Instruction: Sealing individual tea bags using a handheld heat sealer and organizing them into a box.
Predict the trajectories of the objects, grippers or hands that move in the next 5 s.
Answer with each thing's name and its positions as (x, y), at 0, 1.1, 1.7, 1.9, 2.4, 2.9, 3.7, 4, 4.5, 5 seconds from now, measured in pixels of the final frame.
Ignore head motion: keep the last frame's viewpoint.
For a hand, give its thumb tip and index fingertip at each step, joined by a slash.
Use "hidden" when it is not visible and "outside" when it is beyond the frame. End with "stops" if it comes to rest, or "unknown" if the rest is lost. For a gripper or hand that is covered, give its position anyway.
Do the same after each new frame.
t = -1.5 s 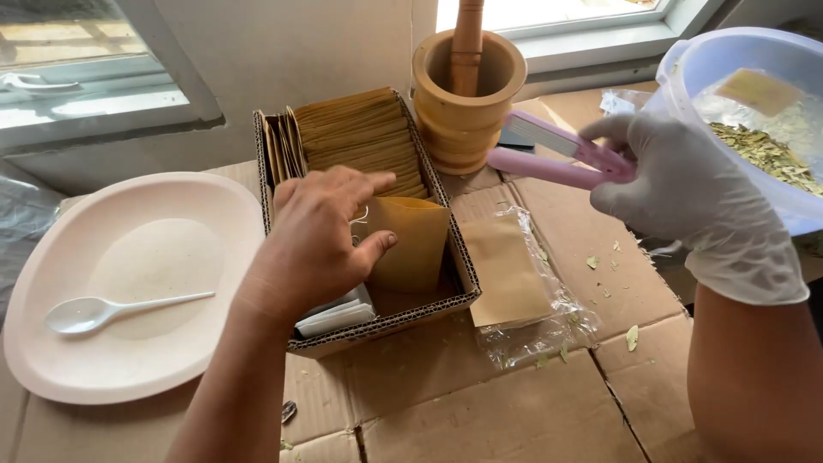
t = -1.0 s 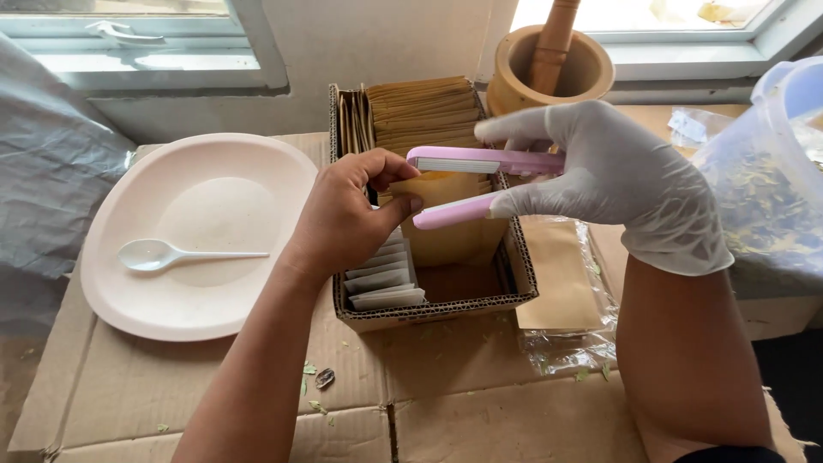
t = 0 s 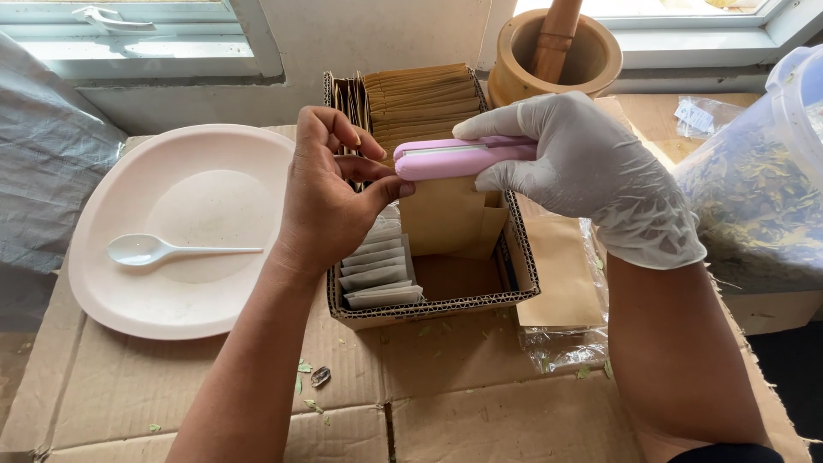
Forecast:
left hand: (414, 183)/(352, 146) (421, 192)/(373, 162) (416, 159)/(417, 149) (424, 164)/(424, 151) (417, 184)/(398, 152) (424, 183)/(393, 149) (419, 186)/(398, 154) (423, 163)/(423, 151) (412, 157)/(414, 146) (427, 173)/(418, 148)
right hand: (480, 190)/(455, 137) (480, 189)/(464, 133) (478, 170)/(456, 129) (480, 173)/(457, 132) (477, 172)/(462, 125) (489, 184)/(467, 123) (481, 184)/(460, 129) (478, 179)/(461, 131) (428, 156)/(445, 148) (445, 142)/(463, 154)

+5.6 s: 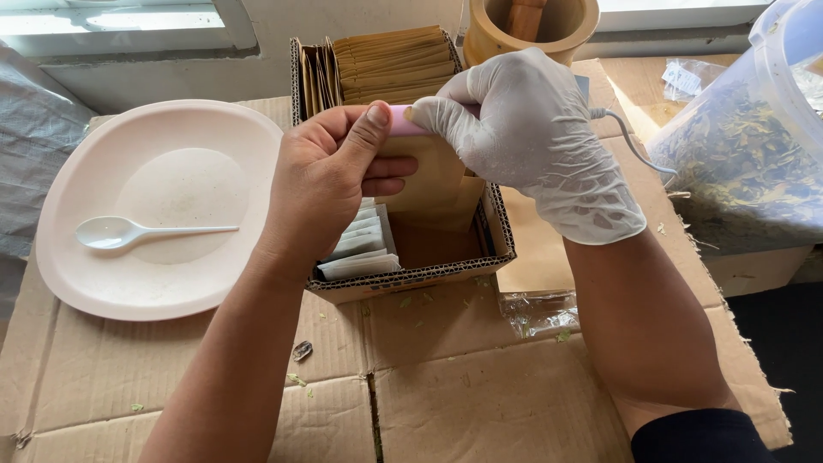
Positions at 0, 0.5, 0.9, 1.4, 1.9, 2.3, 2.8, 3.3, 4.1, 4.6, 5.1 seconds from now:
pink handheld heat sealer: (418, 116) (415, 118) (417, 118) (416, 120) (415, 118) (415, 119) (420, 118) (439, 102) stops
brown paper tea pouch: (422, 168) (423, 170) (424, 170) (424, 170) (423, 169) (423, 170) (426, 167) (430, 144) (419, 143) stops
left hand: (382, 109)/(405, 116) (387, 113)/(409, 122) (389, 114)/(408, 124) (389, 116)/(411, 124) (389, 113)/(411, 123) (389, 114)/(411, 122) (390, 122)/(410, 125) (403, 137)/(405, 110) (393, 126)/(397, 106) (388, 126)/(394, 105) (393, 131)/(392, 107)
right hand: (404, 104)/(470, 144) (393, 113)/(448, 144) (399, 112)/(427, 132) (401, 112)/(425, 135) (398, 111)/(432, 140) (402, 109)/(424, 135) (412, 108)/(420, 115) (426, 91)/(442, 112) (430, 103)/(437, 92) (432, 104)/(441, 93) (435, 102)/(443, 86)

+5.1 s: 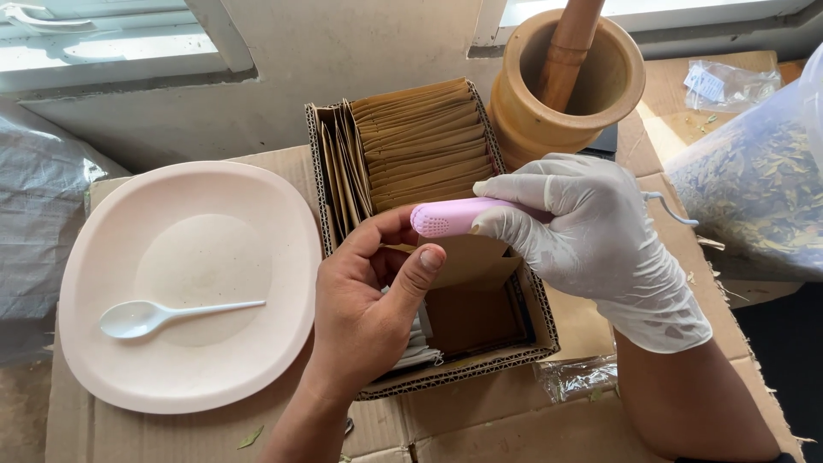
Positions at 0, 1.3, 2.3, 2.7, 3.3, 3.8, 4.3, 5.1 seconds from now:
pink handheld heat sealer: (481, 213) (480, 219) (483, 224) (483, 235) (494, 279) (516, 279) (492, 263) (498, 266)
brown paper tea pouch: (460, 258) (463, 262) (468, 270) (472, 281) (477, 328) (497, 338) (479, 316) (489, 307)
left hand: (435, 253)/(427, 212) (434, 251)/(433, 215) (436, 253)/(436, 219) (444, 257)/(439, 221) (457, 296)/(439, 243) (470, 310)/(473, 272) (458, 292)/(461, 254) (452, 274)/(458, 252)
right hand: (477, 219)/(480, 185) (476, 225)/(478, 189) (477, 232)/(478, 198) (469, 233)/(512, 253) (467, 281)/(555, 313) (501, 277)/(541, 308) (473, 259)/(546, 296) (465, 267)/(562, 294)

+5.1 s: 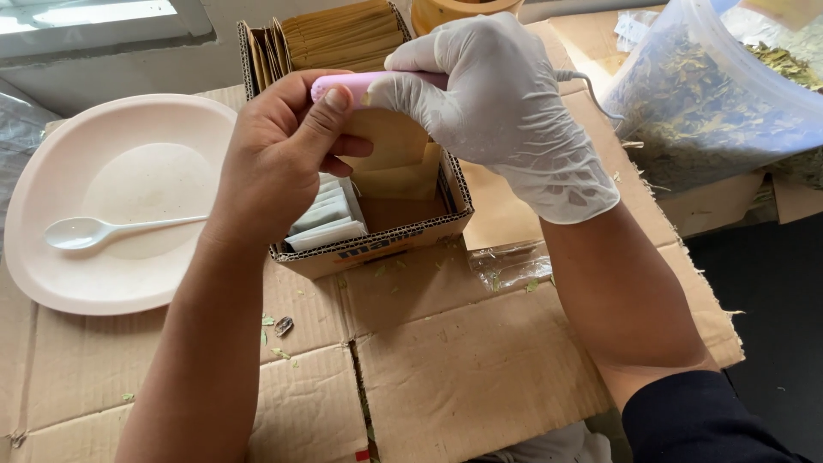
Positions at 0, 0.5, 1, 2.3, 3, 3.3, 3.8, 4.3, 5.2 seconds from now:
pink handheld heat sealer: (386, 85) (383, 86) (377, 86) (369, 83) (383, 89) (379, 88) (378, 84) (380, 65) (377, 65)
brown paper tea pouch: (386, 134) (378, 133) (374, 134) (371, 136) (369, 140) (371, 133) (369, 135) (366, 127) (365, 122)
left hand: (342, 91)/(359, 92) (331, 85)/(363, 86) (325, 83)/(362, 89) (329, 80)/(361, 78) (332, 81)/(359, 90) (327, 80)/(354, 87) (332, 88)/(357, 97) (346, 114)/(345, 89) (349, 104)/(350, 88)
right hand: (352, 80)/(443, 103) (353, 80)/(438, 104) (358, 81)/(440, 102) (341, 74)/(418, 110) (358, 102)/(398, 116) (356, 81)/(449, 107) (345, 86)/(416, 121) (362, 52)/(431, 104) (363, 54)/(435, 102)

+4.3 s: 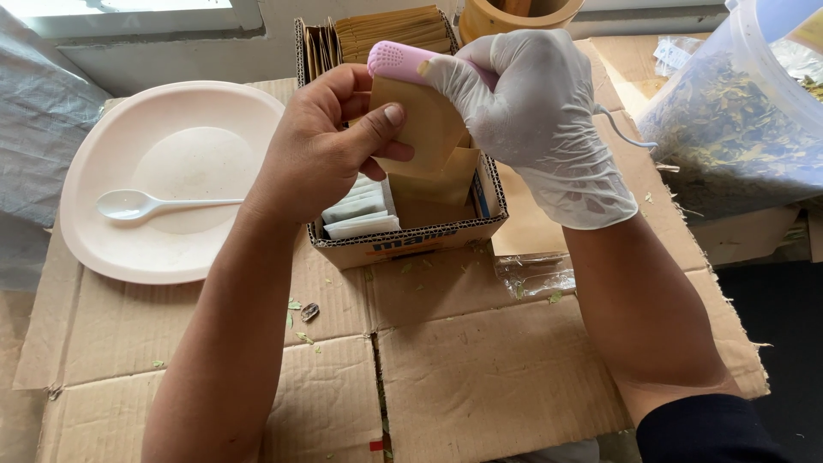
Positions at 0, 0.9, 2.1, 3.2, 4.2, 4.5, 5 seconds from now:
pink handheld heat sealer: (437, 68) (435, 68) (435, 57) (445, 24) (450, 32) (440, 29) (438, 25)
brown paper tea pouch: (417, 126) (416, 121) (411, 114) (416, 89) (413, 88) stops
left hand: (401, 111)/(401, 88) (404, 103)/(405, 87) (400, 103)/(396, 91) (404, 108)/(378, 31) (422, 122)/(378, 27) (411, 121)/(376, 28) (414, 120)/(374, 27)
right hand: (421, 55)/(481, 109) (422, 56)/(486, 107) (420, 51)/(490, 97) (423, 21)/(477, 68) (440, 23)/(459, 62) (428, 27)/(450, 42) (427, 21)/(479, 71)

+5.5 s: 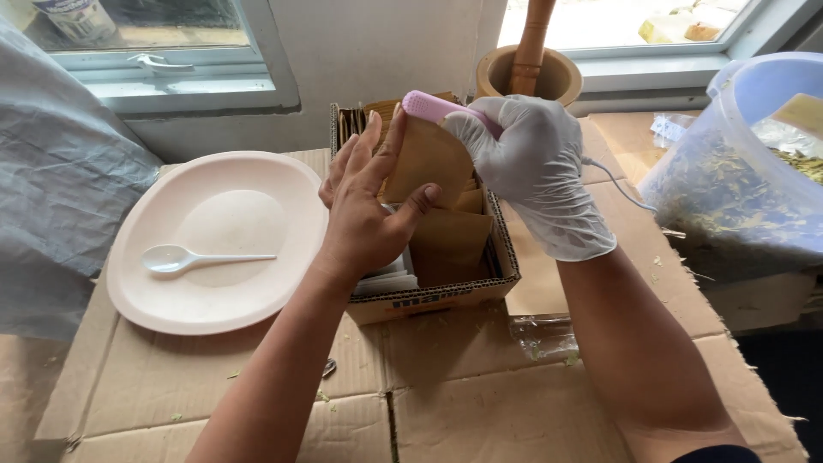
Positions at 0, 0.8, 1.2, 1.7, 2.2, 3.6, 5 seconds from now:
pink handheld heat sealer: (458, 114) (455, 117) (453, 121) (520, 81) (534, 107) (526, 162) (476, 178)
brown paper tea pouch: (430, 159) (424, 162) (429, 166) (421, 136) (449, 218) (454, 225) (440, 225)
left hand: (435, 190)/(404, 114) (419, 178)/(390, 117) (397, 157)/(394, 142) (381, 141)/(382, 148) (411, 204)/(405, 208) (491, 184)/(475, 135) (447, 201)/(426, 151)
right hand: (449, 111)/(473, 144) (447, 115)/(463, 124) (442, 118)/(461, 135) (490, 113)/(511, 75) (503, 143)/(523, 93) (499, 202)/(517, 136) (469, 209)/(466, 144)

